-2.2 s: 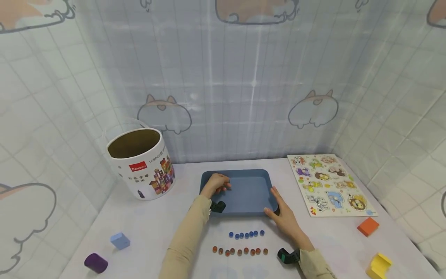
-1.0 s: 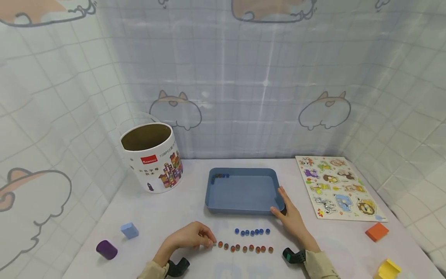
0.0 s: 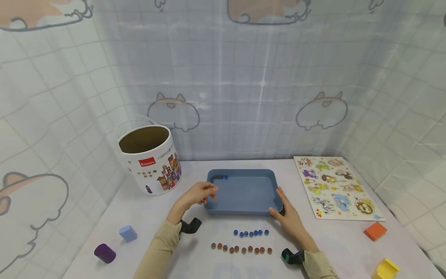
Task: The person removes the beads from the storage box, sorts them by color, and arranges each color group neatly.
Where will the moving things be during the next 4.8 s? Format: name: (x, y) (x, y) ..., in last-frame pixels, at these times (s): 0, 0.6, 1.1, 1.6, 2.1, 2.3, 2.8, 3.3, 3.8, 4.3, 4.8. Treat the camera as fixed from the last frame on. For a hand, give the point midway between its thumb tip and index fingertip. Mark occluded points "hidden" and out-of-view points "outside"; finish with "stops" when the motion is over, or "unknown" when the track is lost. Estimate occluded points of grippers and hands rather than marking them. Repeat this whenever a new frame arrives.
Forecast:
blue glass bead: hidden hidden hidden (233, 177) (231, 189) (228, 209) (231, 230) (231, 231) (235, 239) stops
left hand: (211, 190) (219, 177) (220, 178) (227, 177) (225, 189) (223, 210) (225, 233) (226, 234) (226, 235) (233, 243) (233, 247)

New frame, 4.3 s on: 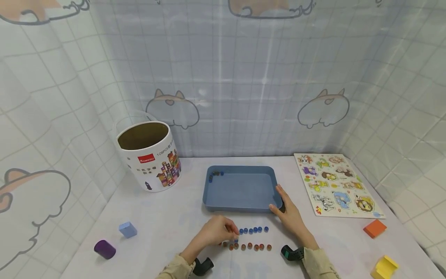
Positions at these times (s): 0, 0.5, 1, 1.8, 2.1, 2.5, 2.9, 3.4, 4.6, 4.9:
blue glass bead: (236, 241) (235, 239) (234, 238) (228, 230) stops
left hand: (232, 240) (232, 244) (230, 239) (219, 200) (222, 180) (223, 174) (226, 173) (239, 181) (269, 192) (269, 191)

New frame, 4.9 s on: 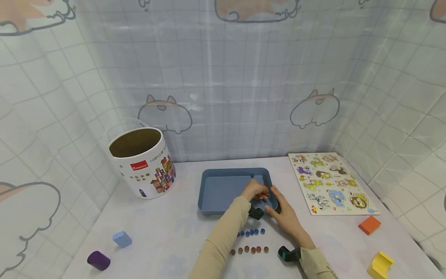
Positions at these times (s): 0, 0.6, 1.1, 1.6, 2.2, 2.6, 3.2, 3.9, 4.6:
blue glass bead: hidden (244, 188) (220, 223) (219, 233) hidden hidden hidden (218, 234) (218, 234)
red glass bead: hidden hidden hidden hidden hidden hidden hidden (252, 201) (203, 241)
left hand: (264, 193) (240, 186) (214, 227) (214, 234) (238, 201) (251, 212) (262, 211) (248, 203) (198, 244)

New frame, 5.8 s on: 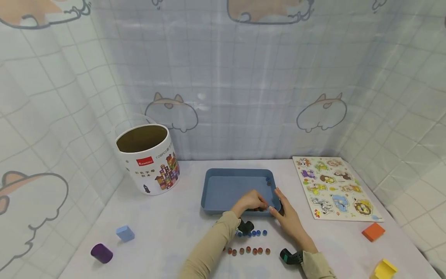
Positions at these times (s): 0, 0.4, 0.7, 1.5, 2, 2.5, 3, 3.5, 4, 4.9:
red glass bead: hidden hidden hidden (236, 198) (209, 205) (198, 244) stops
left hand: (262, 208) (267, 210) (268, 210) (231, 200) (203, 206) (191, 247) (217, 208) (263, 204) (269, 211) (216, 221)

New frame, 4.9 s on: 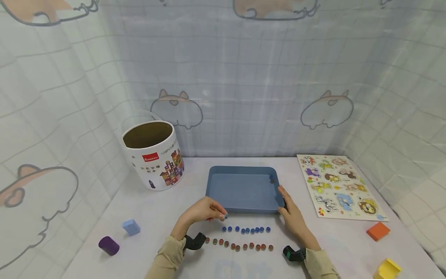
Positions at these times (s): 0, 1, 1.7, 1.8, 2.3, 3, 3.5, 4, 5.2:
blue glass bead: (225, 216) hidden hidden hidden hidden (217, 227) stops
red glass bead: (272, 181) (272, 181) (272, 181) (272, 181) (253, 181) (225, 181) (198, 222) (197, 240) (196, 240)
left hand: (220, 217) (238, 195) (262, 178) (263, 178) (268, 182) (219, 180) (192, 224) (191, 241) (259, 178)

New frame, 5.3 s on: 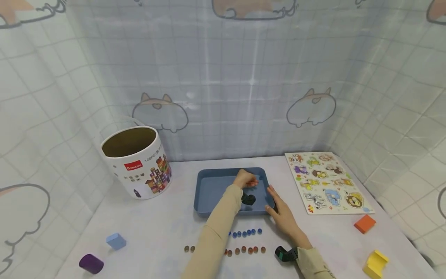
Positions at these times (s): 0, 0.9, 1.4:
blue glass bead: (258, 177) (250, 178) (216, 207)
left hand: (250, 179) (243, 179) (210, 208)

